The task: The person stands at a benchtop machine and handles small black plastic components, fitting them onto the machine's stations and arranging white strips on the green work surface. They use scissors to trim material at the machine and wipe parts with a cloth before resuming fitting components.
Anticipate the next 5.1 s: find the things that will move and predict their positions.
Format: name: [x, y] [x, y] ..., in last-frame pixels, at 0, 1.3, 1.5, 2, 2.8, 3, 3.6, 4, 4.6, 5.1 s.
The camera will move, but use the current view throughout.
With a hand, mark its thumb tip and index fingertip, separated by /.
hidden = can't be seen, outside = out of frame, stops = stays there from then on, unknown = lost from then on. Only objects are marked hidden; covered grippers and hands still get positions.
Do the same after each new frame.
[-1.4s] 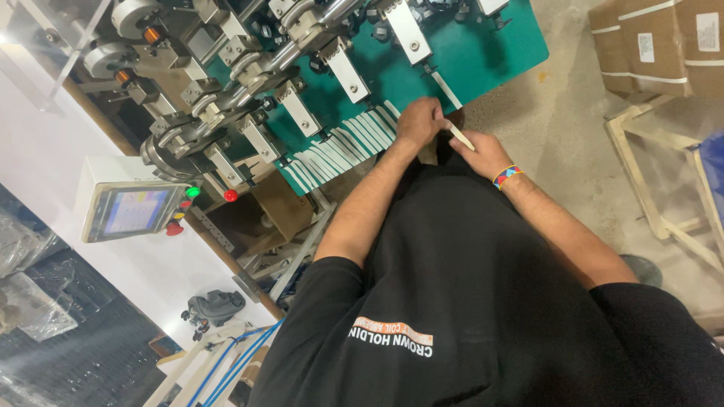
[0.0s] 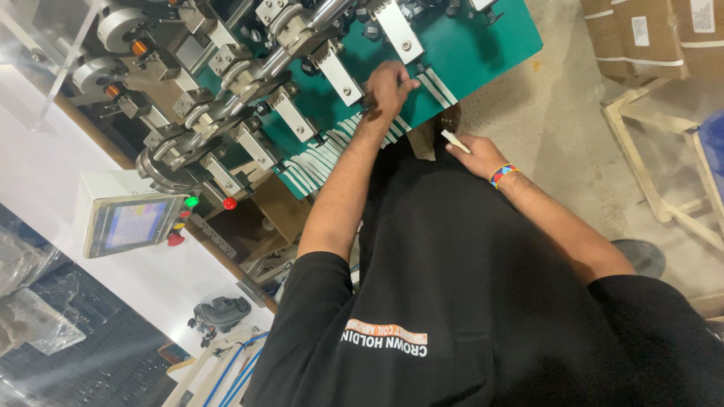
roll of white masking tape: [456, 141] hidden hidden [444, 159] [438, 140] [438, 134] [448, 136] [454, 138] [444, 158] [441, 154]
white tape strip: hidden hidden hidden hidden [426, 116] [423, 108] [421, 105] [421, 103] [420, 104] [415, 99]
left hand: [428, 75]/[409, 72] [425, 79]/[409, 55] [427, 79]/[407, 57] [428, 80]/[407, 62] [422, 94]/[407, 89] [419, 82]/[403, 76] [417, 81]/[399, 70] [417, 86]/[400, 67] [426, 97]/[396, 63] [445, 154]/[429, 131]
right hand: [435, 139]/[439, 135] [433, 111]/[442, 118] [434, 125]/[438, 118] [413, 129]/[415, 150] [428, 122]/[424, 139] [427, 110]/[424, 131] [422, 117]/[432, 128] [422, 114]/[428, 135] [418, 113]/[423, 134] [417, 163]/[418, 143]

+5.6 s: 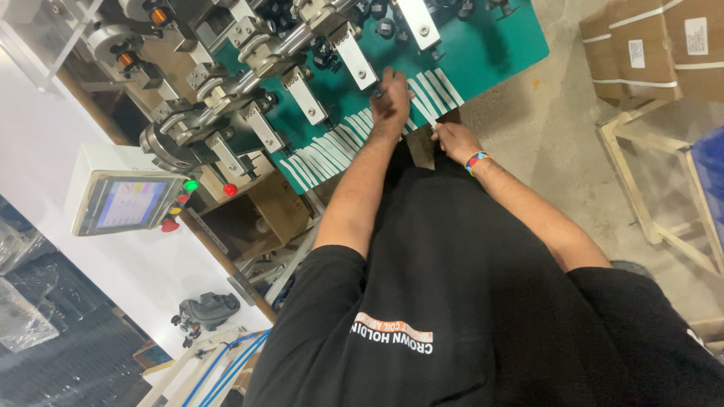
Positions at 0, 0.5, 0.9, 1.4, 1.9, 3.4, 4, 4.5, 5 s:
roll of white masking tape: [437, 133] [444, 145] [434, 143] [438, 149] [479, 138] hidden hidden [289, 86] [289, 86]
steel shaft with six spindle arms: [292, 45] [292, 45] [292, 45] [292, 45] [292, 45] [292, 45] [294, 33] stops
white tape strip: [424, 112] [415, 101] stops
white tape strip: hidden hidden [418, 131] [414, 113] [406, 104] stops
left hand: [413, 82]/[407, 74] [418, 104]/[396, 82] [426, 120]/[412, 117] [394, 67]/[399, 79] [396, 117]/[380, 97] [201, 162]/[229, 158] [199, 164]/[230, 153] [179, 184]/[206, 170] [212, 187]/[243, 162]
right hand: [425, 111]/[421, 133] [417, 146]/[425, 138] [414, 144]/[418, 145] [413, 116]/[414, 136] [452, 143]/[460, 138] outside outside outside outside

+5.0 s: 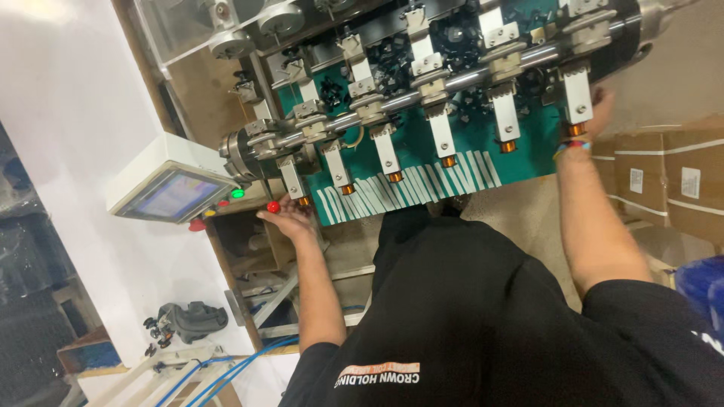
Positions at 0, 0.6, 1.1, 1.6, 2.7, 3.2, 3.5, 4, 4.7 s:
black-handled scissors: hidden hidden [496, 174] [499, 177] [415, 193] [408, 194] [412, 191] [415, 194] [426, 200]
left hand: [255, 203]/[289, 187] [385, 234]/[386, 244] [394, 231]/[395, 238] [395, 244]/[398, 240] [364, 238]/[368, 230] [363, 230]/[366, 229] [365, 227]/[365, 224] [363, 229]/[365, 228] [368, 235]/[369, 236]
right hand: [606, 51]/[606, 41] [511, 79]/[518, 60] [490, 184]/[508, 165] [487, 188]/[509, 165] [418, 205]/[421, 187] [411, 205]/[413, 186] [416, 203]/[419, 184] [417, 207]/[421, 189] [433, 214]/[437, 196]

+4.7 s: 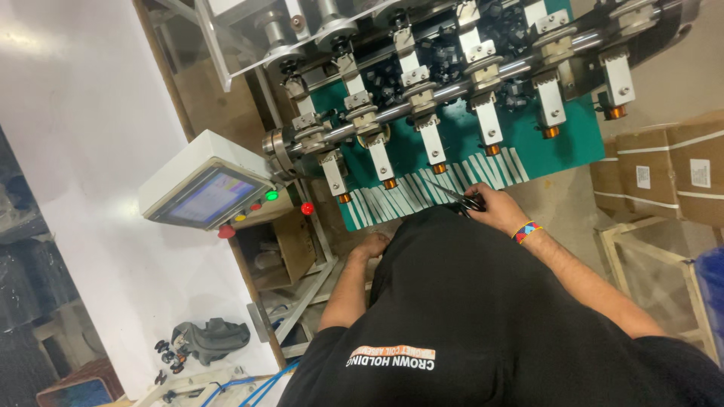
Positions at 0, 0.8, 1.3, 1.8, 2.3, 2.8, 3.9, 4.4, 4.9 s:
black-handled scissors: [459, 198] outside outside outside outside outside [596, 8] [523, 40] [580, 66]
left hand: [398, 237]/[397, 240] [600, 55]/[590, 59] outside outside outside outside outside/[482, 4] [463, 14]/[454, 21] [500, 17]/[496, 13]
right hand: [468, 211]/[469, 193] outside outside outside outside outside [636, 26]/outside [554, 49]/[538, 18] [614, 77]/[578, 48]

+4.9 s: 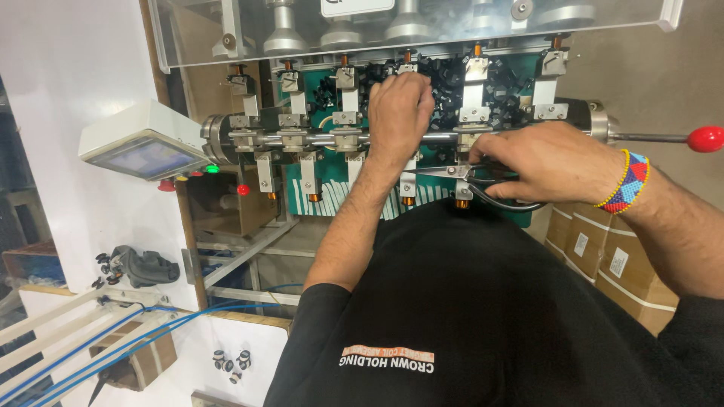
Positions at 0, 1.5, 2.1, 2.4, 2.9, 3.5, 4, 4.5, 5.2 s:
black-handled scissors: [466, 174] [339, 145] [301, 145] [310, 174] [274, 124] [304, 174] [424, 235] hidden hidden
left hand: [428, 94]/[426, 90] [306, 96]/[305, 96] [266, 87]/[261, 88] [300, 102]/[297, 100] [221, 94]/[220, 95] [223, 99]/[219, 99] [238, 101]/[238, 98] [243, 122]/[240, 118] [459, 203]/[466, 191]
right hand: [485, 197]/[471, 157] [354, 175]/[355, 132] [317, 166]/[313, 132] [321, 193]/[318, 158] [286, 148]/[291, 109] [319, 191]/[313, 161] [427, 239]/[427, 225] [462, 145]/[476, 136] [479, 236]/[479, 228]

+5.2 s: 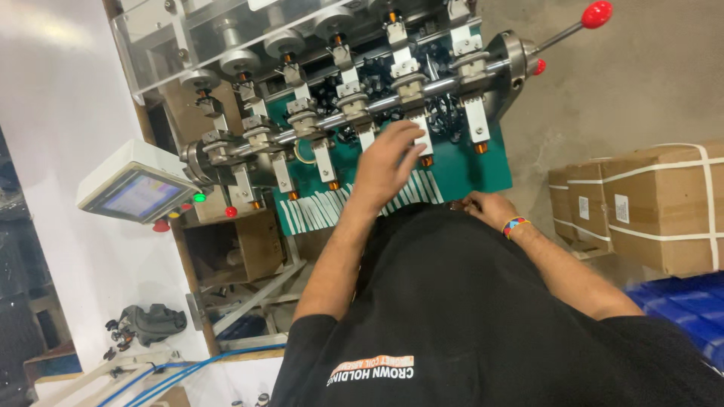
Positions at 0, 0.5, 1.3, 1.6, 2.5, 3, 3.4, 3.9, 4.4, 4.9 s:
black bobbin wound with copper wire: [481, 148] [481, 148] [480, 148] [476, 153] [332, 215] [367, 206] [366, 207] [375, 211] [369, 206] [325, 204]
white tape strip: hidden hidden [419, 188] [419, 188] [419, 188] [419, 188] [419, 188] [419, 188] [382, 202] [351, 209]
left hand: [414, 147]/[416, 132] [463, 148]/[471, 134] [484, 163]/[480, 178] [444, 197]/[439, 187] [321, 224]/[330, 208] [360, 218]/[360, 198] [366, 219]/[359, 201] [376, 222]/[369, 204] [365, 224]/[363, 202] [326, 216]/[319, 199]
right hand: [464, 205]/[463, 198] [500, 212]/[501, 203] [484, 141]/[468, 150] [478, 150]/[470, 168] [351, 232]/[351, 238] [355, 233]/[356, 237] [433, 181]/[432, 165] [414, 193]/[413, 190] [372, 210]/[371, 194] [361, 235]/[364, 236]

